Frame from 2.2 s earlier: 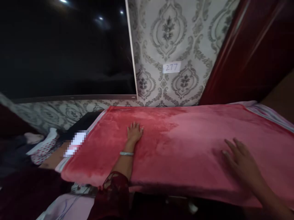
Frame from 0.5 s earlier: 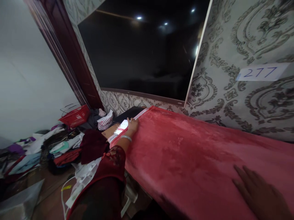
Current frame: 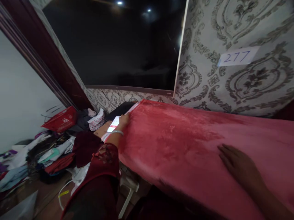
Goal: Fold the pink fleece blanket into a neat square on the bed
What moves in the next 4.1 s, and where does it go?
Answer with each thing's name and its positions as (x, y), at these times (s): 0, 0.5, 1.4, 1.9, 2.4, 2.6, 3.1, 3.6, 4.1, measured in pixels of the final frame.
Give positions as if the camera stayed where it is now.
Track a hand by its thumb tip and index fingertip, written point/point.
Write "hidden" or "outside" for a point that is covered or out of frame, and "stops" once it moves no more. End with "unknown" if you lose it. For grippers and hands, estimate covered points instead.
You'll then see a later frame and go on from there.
pink fleece blanket: (211, 153) (222, 160) (215, 154) (215, 154) (209, 153) (207, 150) (207, 151) (206, 151) (205, 150)
left hand: (130, 118)/(129, 113) (126, 116)/(128, 111) (126, 117)/(129, 117) (123, 113)/(126, 113) (122, 110)/(124, 111) (121, 110)/(124, 110) (123, 111)/(125, 112) (127, 111)/(129, 112) (128, 112)/(129, 113)
right hand: (222, 153)/(217, 147) (202, 144)/(200, 140) (188, 141)/(188, 141) (183, 140)/(184, 135) (164, 135)/(169, 126) (161, 133)/(164, 129) (169, 127)/(167, 130) (168, 133)/(169, 134) (171, 136)/(171, 139)

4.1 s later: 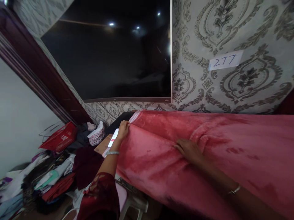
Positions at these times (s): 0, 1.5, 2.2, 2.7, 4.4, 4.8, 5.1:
pink fleece blanket: (214, 156) (280, 183) (283, 175) (293, 186) hidden (252, 151) (190, 157)
left hand: (128, 123)/(130, 124) (215, 88)/(219, 93) (222, 108)/(208, 112) (219, 102)/(215, 109) unknown
right hand: (175, 145)/(176, 148) (281, 116)/(273, 95) (231, 105)/(222, 104) (224, 118)/(215, 102) unknown

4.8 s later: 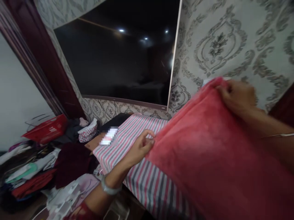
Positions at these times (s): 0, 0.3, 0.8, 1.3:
pink fleece blanket: (225, 159) (177, 161) (197, 169) (237, 194)
left hand: (158, 139)/(154, 139) (131, 156)/(130, 154) (161, 119)/(159, 116) (149, 117)/(144, 119)
right hand: (207, 89)/(211, 96) (163, 113)/(167, 118) (158, 117)/(160, 121) (253, 157)/(246, 154)

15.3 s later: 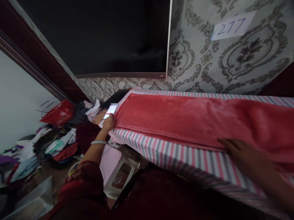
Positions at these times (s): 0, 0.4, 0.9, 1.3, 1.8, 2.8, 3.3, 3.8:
pink fleece blanket: (209, 122) (211, 122) (210, 123) (202, 114) (202, 114) (202, 114) (232, 100) (259, 94)
left hand: (115, 119)/(114, 117) (116, 118)/(115, 121) (114, 119)/(113, 120) (138, 114)/(138, 106) (153, 118)/(153, 112) (204, 111)/(203, 105) stops
right hand: (233, 148)/(219, 140) (229, 153)/(219, 143) (238, 152)/(225, 147) (216, 138)/(208, 130) (194, 137)/(193, 126) outside unknown

